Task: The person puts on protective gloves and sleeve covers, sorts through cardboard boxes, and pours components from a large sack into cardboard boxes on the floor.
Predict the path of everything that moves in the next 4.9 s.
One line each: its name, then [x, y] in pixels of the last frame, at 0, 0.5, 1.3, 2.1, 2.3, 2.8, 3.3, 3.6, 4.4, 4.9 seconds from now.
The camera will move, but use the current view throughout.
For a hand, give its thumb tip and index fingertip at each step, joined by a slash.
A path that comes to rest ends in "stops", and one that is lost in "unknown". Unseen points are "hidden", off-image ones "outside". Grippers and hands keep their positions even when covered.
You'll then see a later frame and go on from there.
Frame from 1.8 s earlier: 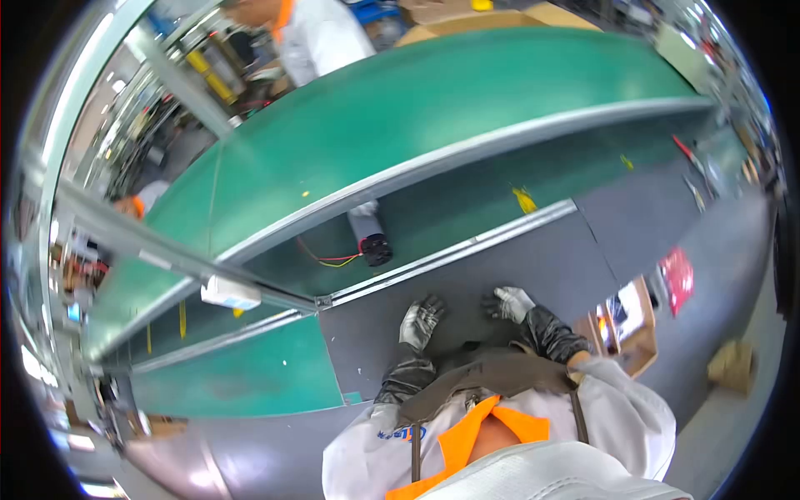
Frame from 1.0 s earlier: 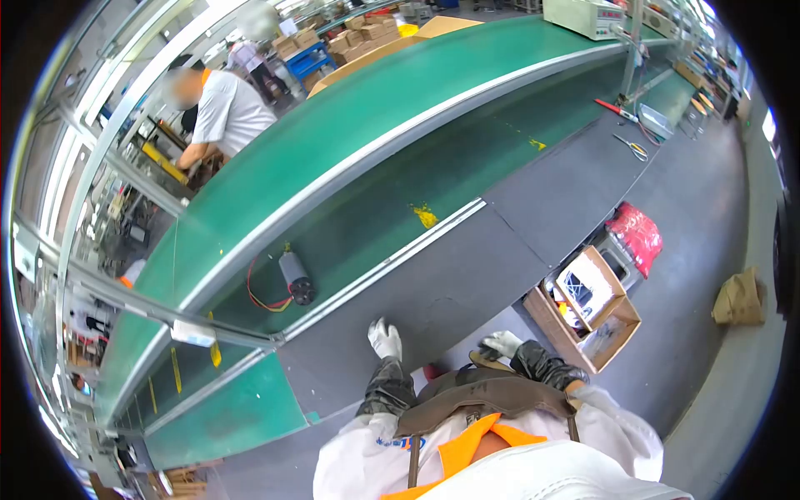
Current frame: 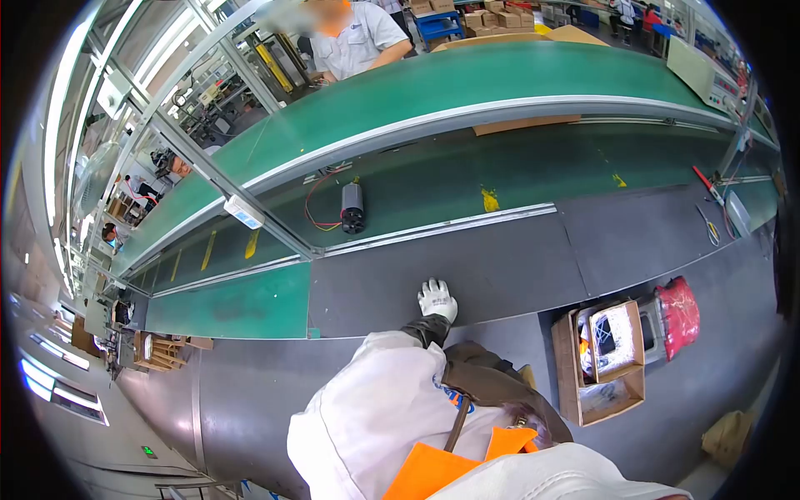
left hand: [449, 298]/[438, 281] [485, 298]/[490, 298] [509, 332]/[513, 334] [588, 467]/[589, 461] [605, 437]/[608, 430] [516, 305]/[510, 301] [591, 265]/[591, 258] [579, 249]/[580, 244] [589, 243]/[588, 243] [624, 299]/[623, 298]
right hand: [549, 401]/[544, 401] [570, 310]/[563, 299] [570, 275]/[564, 259] [592, 404]/[597, 381] [604, 409]/[603, 389] [633, 412]/[625, 403] [611, 276]/[596, 268] [594, 254]/[579, 248] unknown

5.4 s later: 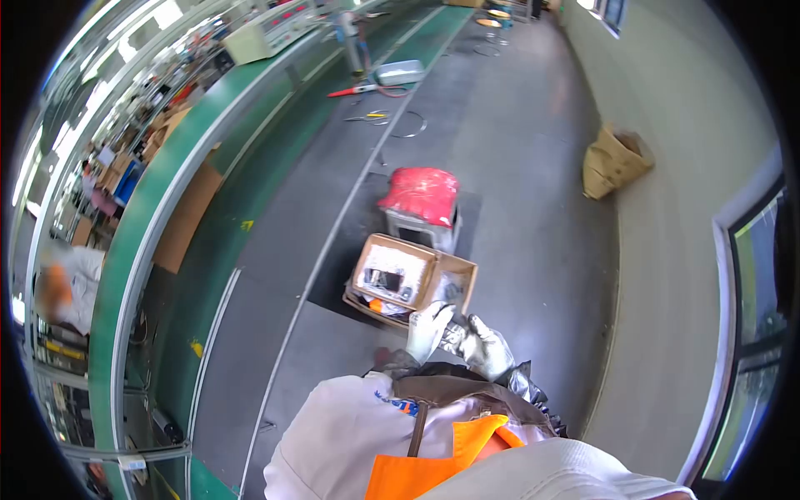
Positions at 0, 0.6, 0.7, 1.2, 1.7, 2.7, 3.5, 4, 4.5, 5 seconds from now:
left hand: [449, 312]/[451, 305] [564, 270]/[562, 267] [560, 236]/[557, 236] [457, 134]/[457, 137] [439, 101]/[435, 107] [398, 76]/[399, 80] [383, 76]/[384, 79] [384, 69]/[381, 76] [379, 52]/[380, 55] [379, 45]/[380, 48]
right hand: [475, 319]/[456, 322] [563, 282]/[550, 276] [564, 253]/[554, 243] [540, 137]/[529, 138] outside outside outside outside outside outside

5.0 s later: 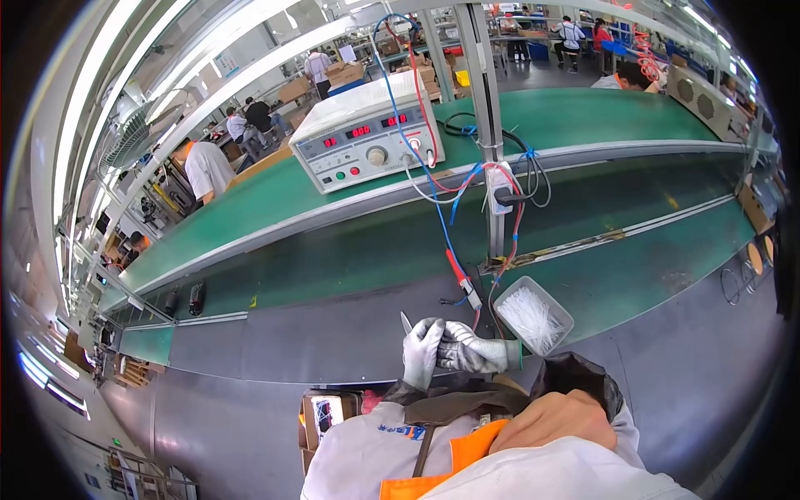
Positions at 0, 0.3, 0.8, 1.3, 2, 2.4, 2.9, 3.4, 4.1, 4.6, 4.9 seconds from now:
left hand: [439, 321]/[442, 323] [417, 306]/[432, 311] [428, 303]/[443, 307] [434, 305]/[445, 308] [495, 329]/[495, 315] [503, 345]/[503, 338] [495, 342]/[493, 346] [513, 343]/[508, 341] [524, 360]/[515, 357] [529, 371]/[519, 371] [533, 377]/[524, 375]
right hand: [560, 474]/[528, 474] [549, 386]/[526, 386] [518, 331]/[504, 307] [522, 337]/[515, 319] [522, 337]/[524, 332] [519, 344]/[523, 340] [509, 347]/[510, 339] [512, 359]/[511, 356] [515, 338]/[508, 336] [526, 328]/[522, 316] [534, 325]/[528, 311]

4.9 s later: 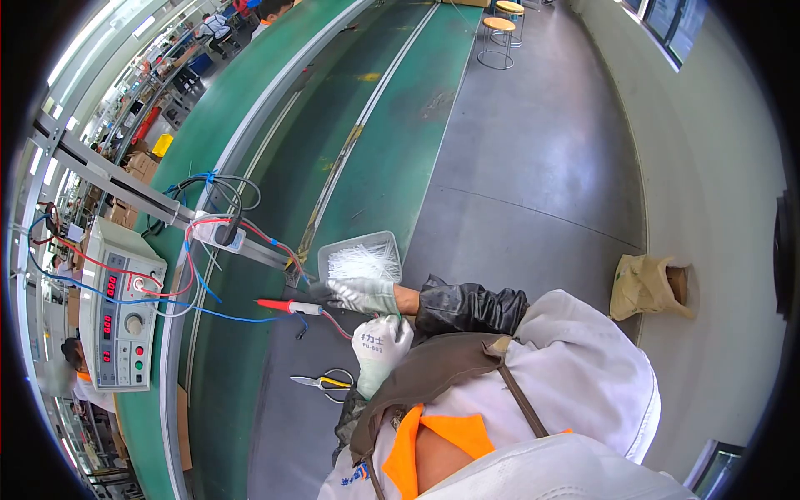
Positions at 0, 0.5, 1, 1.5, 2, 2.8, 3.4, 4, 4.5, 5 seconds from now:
left hand: [404, 320]/[395, 327] [409, 320]/[399, 325] [414, 318]/[404, 321] [423, 318]/[416, 322] [467, 323]/[457, 325] [516, 375]/[515, 382] [475, 499]/[474, 495] [446, 494]/[448, 488] outside [465, 481]/[467, 475]
right hand: [353, 290]/[338, 286] [345, 274]/[328, 287] [351, 268]/[332, 285] [364, 263]/[342, 283] [412, 275]/[399, 284] [454, 403]/[444, 402] [428, 469]/[428, 466] [397, 471]/[400, 457] [407, 476]/[409, 474] [533, 406]/[530, 406]

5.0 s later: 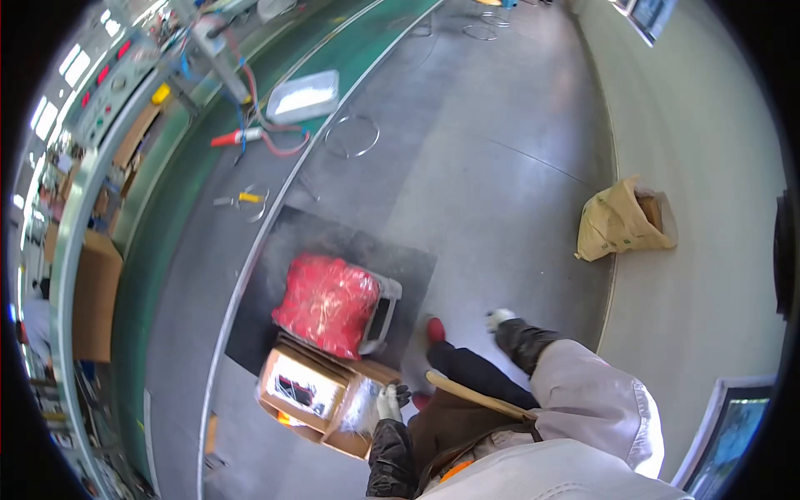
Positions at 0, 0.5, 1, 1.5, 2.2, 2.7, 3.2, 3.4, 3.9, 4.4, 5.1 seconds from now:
tan paper sack: [622, 221] [622, 221] [622, 221] [622, 233] [614, 244] [634, 214] hidden hidden hidden hidden [590, 101]
bunch of small black pieces: hidden hidden hidden hidden hidden [650, 208] [625, 80] [616, 55] [580, 7] outside outside
left hand: [390, 385]/[395, 380] [487, 251]/[488, 256] [580, 153]/[580, 155] [635, 182]/[636, 183] [639, 176]/[642, 179] [645, 162]/[648, 163] [629, 69]/[626, 72] [616, 44]/[614, 47] outside/[579, 1] outside outside
right hand: [486, 318]/[483, 320] [611, 251]/[607, 250] [647, 204]/[648, 204] [618, 201]/[616, 204] [608, 217]/[611, 223] [656, 197]/[653, 199] [629, 69]/[627, 70] [617, 43]/[616, 44] outside/[583, 0] outside outside

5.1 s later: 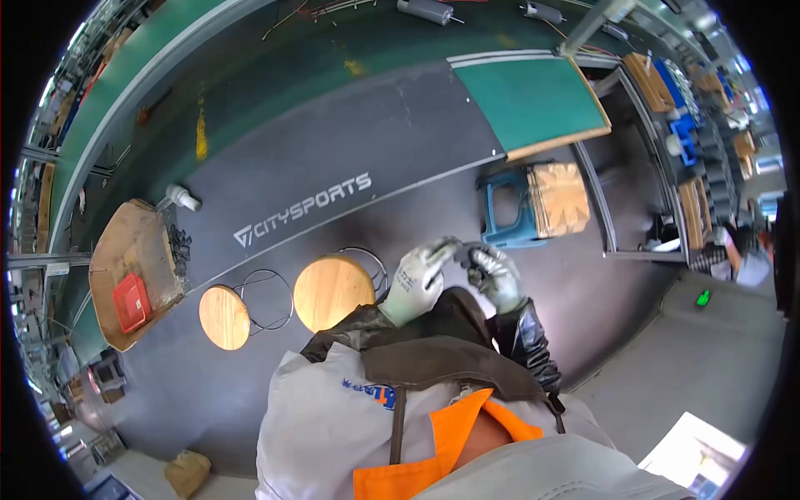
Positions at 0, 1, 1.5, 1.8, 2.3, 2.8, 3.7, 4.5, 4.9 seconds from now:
bunch of small black pieces: [464, 254] [453, 112] stops
grey cylindrical motor with wires: [426, 11] [426, 11] [399, 10] [382, 32] [371, 42] [360, 56] [354, 49] [363, 39] [362, 39]
left hand: [438, 272]/[455, 247] [406, 125]/[389, 116] [369, 135]/[350, 123] stops
right hand: [476, 253]/[465, 247] [448, 24]/[452, 13] [404, 26]/[412, 18] [398, 47]/[401, 21] [390, 56]/[385, 27] [379, 67]/[370, 39] [372, 59]/[367, 31] [375, 45]/[379, 31] [434, 56]/[434, 39]

